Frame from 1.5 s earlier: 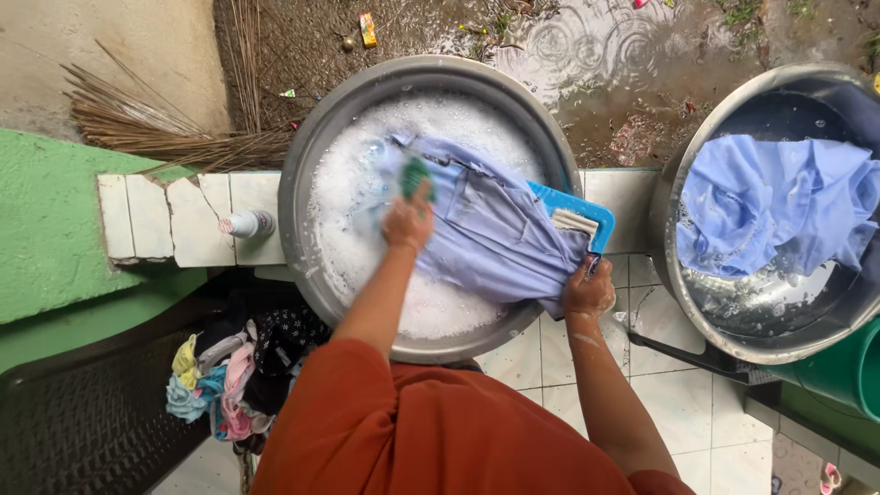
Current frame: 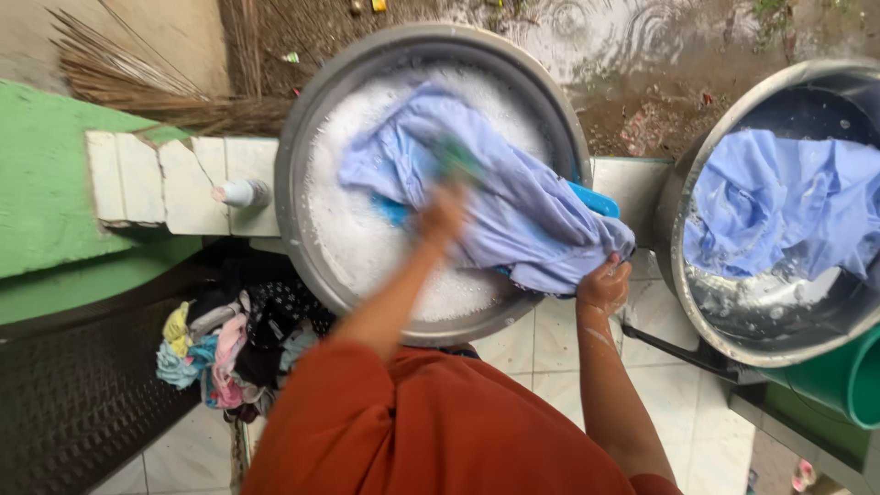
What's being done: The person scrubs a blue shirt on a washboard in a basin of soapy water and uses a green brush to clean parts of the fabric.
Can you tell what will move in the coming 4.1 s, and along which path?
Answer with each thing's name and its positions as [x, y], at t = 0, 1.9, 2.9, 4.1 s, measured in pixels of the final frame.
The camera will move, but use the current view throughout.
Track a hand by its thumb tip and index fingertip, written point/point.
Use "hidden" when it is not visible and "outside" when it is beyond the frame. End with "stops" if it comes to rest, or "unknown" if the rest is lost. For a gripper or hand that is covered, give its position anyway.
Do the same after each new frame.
light blue shirt with dark trim: [488, 195] [468, 184] [489, 182] [516, 214]
green scrubbing brush: [455, 162] [486, 174] [350, 100] [451, 155]
left hand: [475, 194]/[463, 169] [497, 198]/[487, 187] [363, 107]/[338, 77] [462, 181]/[453, 174]
right hand: [612, 252]/[612, 264] [622, 237]/[607, 229] [610, 224]/[602, 201] [639, 261]/[624, 261]

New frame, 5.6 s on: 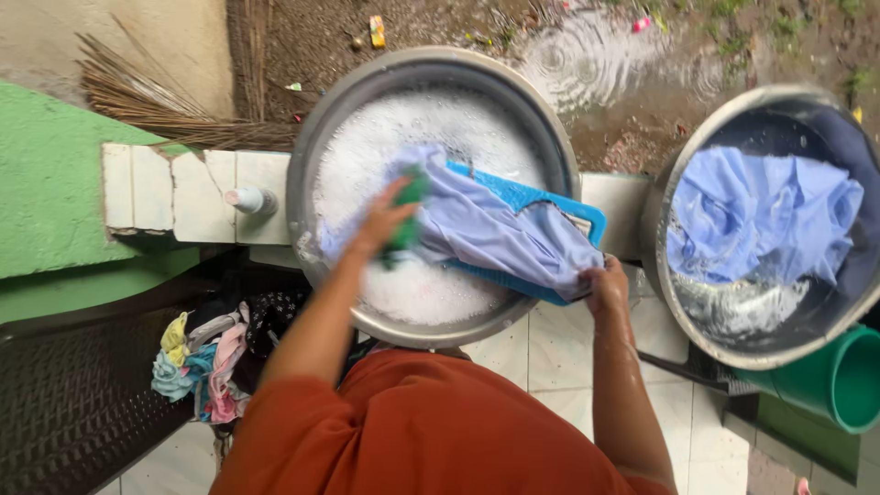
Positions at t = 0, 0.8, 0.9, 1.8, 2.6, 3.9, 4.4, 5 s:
light blue shirt with dark trim: [481, 231] [447, 223] [446, 225] [481, 239] [443, 242] [446, 204] [437, 199] [439, 204]
green scrubbing brush: [407, 209] [531, 232] [539, 245] [395, 203] [484, 209] [299, 176] [561, 240] [546, 239]
left hand: [415, 210]/[412, 182] [525, 267]/[536, 242] [523, 275]/[542, 257] [407, 206]/[397, 182] [487, 225]/[480, 234] [305, 158]/[303, 120] [540, 269]/[562, 255] [530, 261]/[537, 244]
right hand: [584, 270]/[589, 252] [592, 255]/[595, 265] [591, 256]/[599, 264] [585, 267]/[587, 259] [561, 273]/[561, 272] [585, 267]/[568, 270] [551, 305]/[545, 302] [536, 316]/[531, 314]

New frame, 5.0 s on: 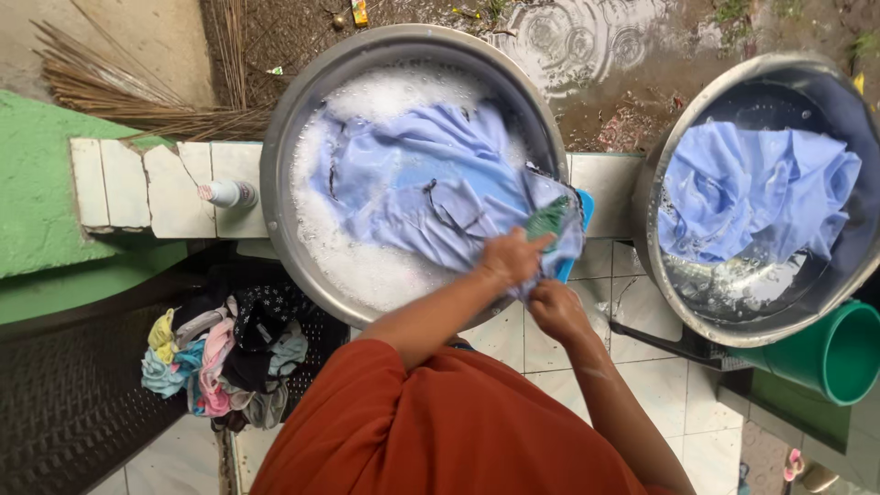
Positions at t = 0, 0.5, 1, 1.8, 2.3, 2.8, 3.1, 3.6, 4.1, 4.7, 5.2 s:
light blue shirt with dark trim: [433, 190] [429, 207] [442, 208] [420, 192] [421, 211] [436, 228] [426, 224] [423, 224] [424, 219] [472, 232] [482, 227]
green scrubbing brush: [547, 221] [347, 208] [426, 180] [545, 228] [369, 203] [447, 207] [533, 241] [522, 267] [358, 206] [513, 192] [400, 145]
blue plastic washboard: [577, 213] [577, 213] [577, 213] [549, 207] [536, 228] [549, 228] [548, 222] [545, 231] stops
left hand: [531, 245]/[538, 227] [363, 229]/[352, 205] [433, 190]/[420, 165] [523, 260]/[523, 250] [390, 223]/[375, 199] [461, 230]/[459, 203] [522, 265]/[538, 254] [506, 286]/[520, 269] [362, 190]/[362, 172] [519, 220]/[520, 196] [426, 168]/[415, 152]
right hand: [539, 302]/[534, 300] [517, 223]/[546, 183] [541, 266]/[567, 262] [535, 261]/[549, 252] [462, 219]/[473, 181] [540, 296]/[553, 292] [538, 293]/[547, 296] [534, 295]/[544, 297] [492, 236]/[511, 200] [593, 227]/[597, 247] [567, 256]/[575, 273]

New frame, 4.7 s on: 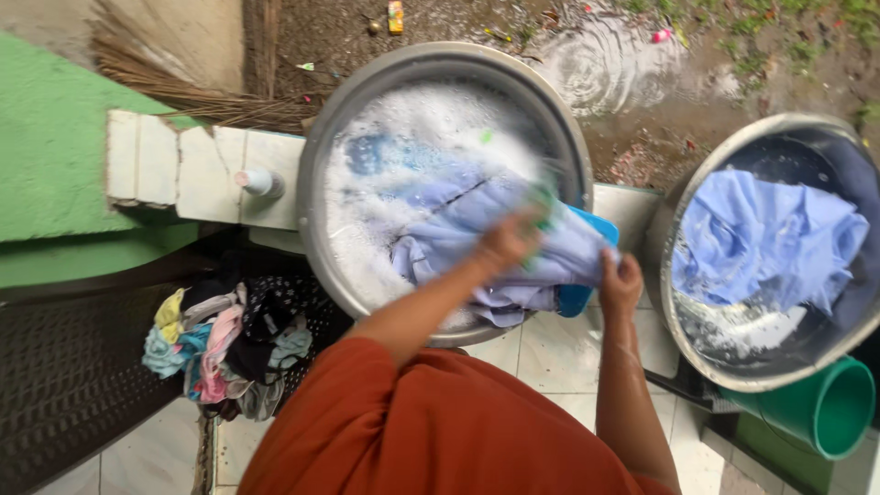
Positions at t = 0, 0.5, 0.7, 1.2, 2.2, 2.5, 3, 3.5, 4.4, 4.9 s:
light blue shirt with dark trim: [488, 241] [500, 237] [480, 226] [486, 233] [498, 212] [487, 196] [498, 209] [495, 204] [459, 227] [517, 227]
green scrubbing brush: [539, 206] [429, 147] [575, 249] [480, 201] [401, 93] [558, 222] [404, 147] [396, 147] [392, 205] [392, 205]
left hand: [539, 235]/[543, 212] [453, 173]/[443, 156] [566, 267]/[556, 268] [487, 232]/[481, 206] [406, 96]/[389, 66] [561, 261]/[566, 235] [426, 174]/[411, 178] [400, 169]/[387, 165] [577, 220]/[588, 198] [538, 128]/[520, 136]
right hand: [606, 252]/[607, 271] [578, 276]/[584, 294] [577, 280]/[583, 288] [580, 274]/[586, 284] [705, 200]/[689, 200] [570, 264]/[591, 251] [577, 278]/[585, 271] [579, 262]/[587, 262] [541, 169]/[521, 175] [629, 168]/[594, 159]

